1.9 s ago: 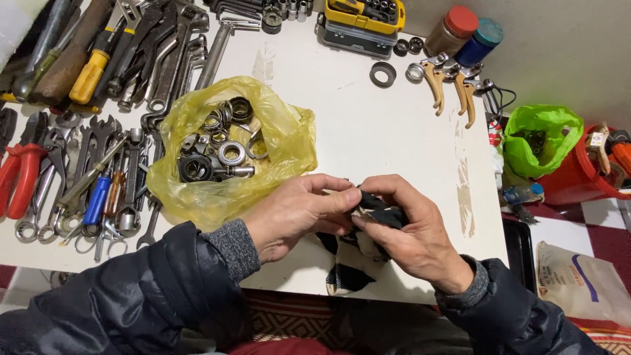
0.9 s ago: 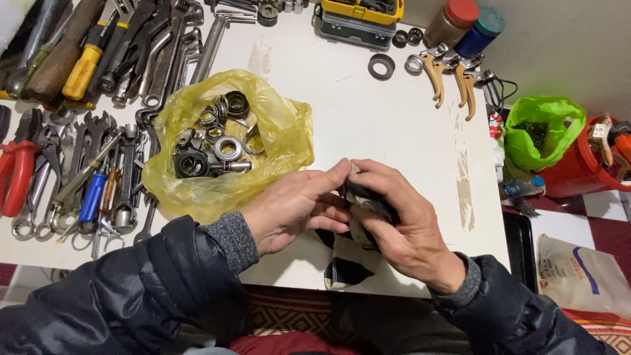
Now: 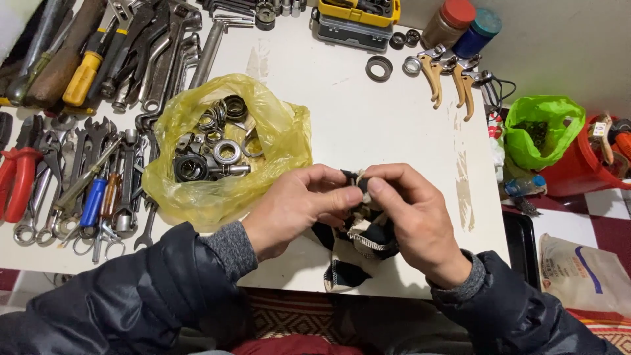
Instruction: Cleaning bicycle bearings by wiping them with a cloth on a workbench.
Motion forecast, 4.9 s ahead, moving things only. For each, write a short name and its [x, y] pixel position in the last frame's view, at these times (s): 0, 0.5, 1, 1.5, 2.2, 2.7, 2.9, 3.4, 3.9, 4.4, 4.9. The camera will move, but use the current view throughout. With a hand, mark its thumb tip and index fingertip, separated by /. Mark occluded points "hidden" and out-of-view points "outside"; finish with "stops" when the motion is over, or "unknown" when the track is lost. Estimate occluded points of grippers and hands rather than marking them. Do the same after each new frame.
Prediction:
small dark metal bearing cup: [353, 193] [355, 187] [347, 189] [347, 194] [351, 196] [355, 197] [351, 199] [352, 190] [349, 206] [353, 190] [344, 186]
left hand: [366, 193]/[354, 186] [363, 208]/[347, 170] [359, 212]/[348, 164] [362, 218]/[351, 175] [357, 190]/[355, 201] [355, 215]/[349, 189] [357, 224]/[355, 179] [352, 203]/[348, 177] [357, 225]/[364, 185] [347, 205]/[340, 175] [336, 168]/[343, 179]
right hand: [372, 179]/[364, 173] [396, 167]/[392, 156] [368, 185]/[358, 171] [365, 189]/[355, 175] [353, 220]/[364, 189] [364, 202]/[363, 191] [364, 187]/[356, 190] [367, 188]/[362, 179] [364, 186]/[356, 199] [370, 178]/[367, 181] [352, 219]/[351, 168]

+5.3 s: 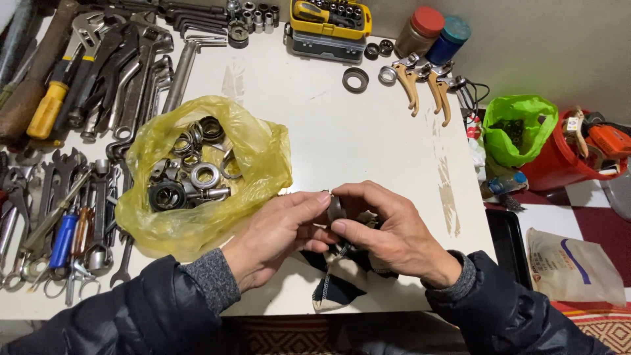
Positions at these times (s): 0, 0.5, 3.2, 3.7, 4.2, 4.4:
small dark metal bearing cup: [334, 209] [379, 127] [386, 49] [385, 46] [376, 44] [376, 44]
right hand: [334, 224]/[329, 193] [381, 143]/[378, 122] [392, 60]/[394, 52] [394, 60]/[395, 51] [360, 128]/[360, 117] [338, 248]/[331, 189]

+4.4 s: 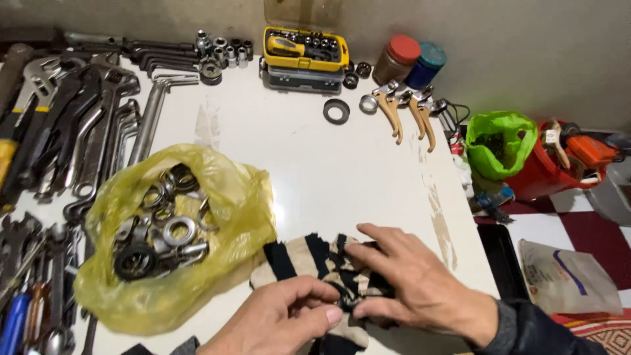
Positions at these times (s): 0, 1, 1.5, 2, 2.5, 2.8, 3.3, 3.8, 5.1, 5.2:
black and beige striped cloth: [317, 271] [317, 271] [317, 271] [317, 271] [317, 271] [317, 271] [317, 271] [317, 271] [351, 287] [368, 279]
black bearing ring: [134, 261] [134, 261] [134, 261] [134, 261] [134, 261] [134, 261] [134, 261] [156, 266] [145, 283] [160, 301]
left hand: [338, 307]/[341, 299] [204, 204]/[208, 196] [197, 205]/[199, 202] [236, 224]/[216, 205] [179, 210]/[178, 192] [200, 246]/[183, 212] [193, 242]/[175, 213] [196, 268]/[178, 215] [202, 240]/[182, 219] [219, 243]/[201, 224]
right hand: [354, 314]/[347, 245] [370, 296]/[357, 269] [372, 291]/[360, 266] [371, 292]/[361, 266] [374, 291]/[363, 266] [373, 292]/[364, 264] [375, 291]/[366, 264] [377, 288]/[366, 263] [403, 271]/[394, 257] [429, 246]/[424, 246]

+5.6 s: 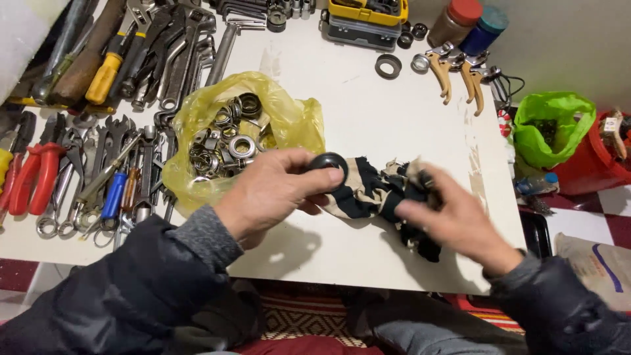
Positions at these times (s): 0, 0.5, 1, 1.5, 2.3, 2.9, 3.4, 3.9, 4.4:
black and beige striped cloth: [385, 195] [428, 159] [455, 156] [434, 197] [429, 198] [413, 213] [418, 198] [392, 207] [350, 182]
black bearing ring: [328, 169] [315, 162] [338, 183] [333, 213] [339, 194] [344, 174] [351, 151] [337, 157] [333, 161]
left hand: [337, 176]/[336, 178] [322, 163]/[323, 166] [333, 174]/[337, 173] [340, 209]/[327, 185] [334, 203]/[321, 205] [391, 195]/[378, 193] [349, 169]/[338, 164] [335, 174]/[327, 169] [331, 177]/[323, 174]
right hand: [404, 205]/[415, 164] [452, 152]/[459, 146] [511, 135]/[512, 126] [466, 185]/[478, 153] [467, 163]/[460, 159] [414, 175]/[405, 166] [402, 226]/[386, 215] [410, 235]/[398, 203] [348, 201]/[338, 178]

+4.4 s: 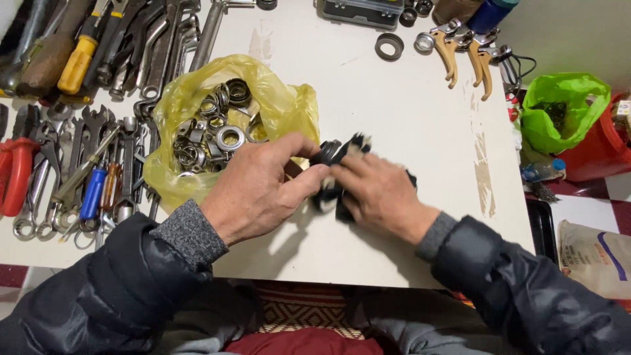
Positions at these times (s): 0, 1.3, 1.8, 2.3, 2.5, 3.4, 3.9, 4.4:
black and beige striped cloth: [347, 173] [508, 110] [533, 118] [423, 178] [427, 182] [414, 213] [414, 227] [418, 243]
black bearing ring: [326, 154] [321, 168] [338, 180] [394, 154] [399, 154] [395, 172] [399, 178] hidden
left hand: [324, 170]/[316, 167] [317, 187]/[313, 181] [334, 193]/[328, 195] [394, 171]/[387, 154] [401, 173]/[394, 161] [403, 189]/[400, 153] [407, 194]/[409, 156] [406, 220]/[428, 174]
right hand: [346, 193]/[335, 168] [503, 90]/[499, 91] [543, 91]/[539, 78] [439, 163]/[424, 139] [431, 156]/[417, 128] [408, 208]/[398, 196] [407, 205]/[412, 170] [407, 203]/[401, 187]

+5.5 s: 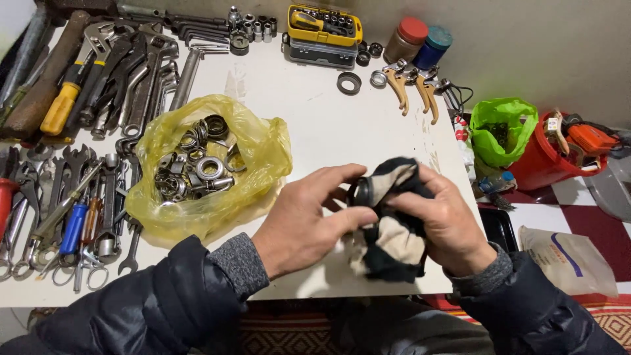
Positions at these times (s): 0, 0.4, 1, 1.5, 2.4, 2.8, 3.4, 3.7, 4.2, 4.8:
black and beige striped cloth: [392, 225] [385, 230] [399, 213] [378, 219] [377, 222] [369, 225] [360, 225] [369, 227] [364, 227] [360, 225]
black bearing ring: [360, 193] [351, 197] [365, 191] [345, 195] [356, 186] [345, 191] [352, 189] [355, 188] hidden hidden
left hand: [371, 215]/[369, 175] [361, 208]/[366, 174] [360, 196]/[356, 193] [354, 197]/[360, 173] [358, 200]/[361, 183] [353, 200]/[358, 182] [344, 202]/[352, 189] [357, 199]/[363, 180] [351, 202]/[364, 174] [349, 204]/[362, 183]
right hand: [388, 199]/[386, 183] [382, 209]/[381, 186] [401, 191]/[401, 175] [377, 196]/[379, 173] [374, 183]/[371, 173] [366, 194]/[365, 173] [359, 197]/[358, 190] [372, 185]/[365, 177] [359, 198]/[357, 183] [363, 197]/[361, 191]

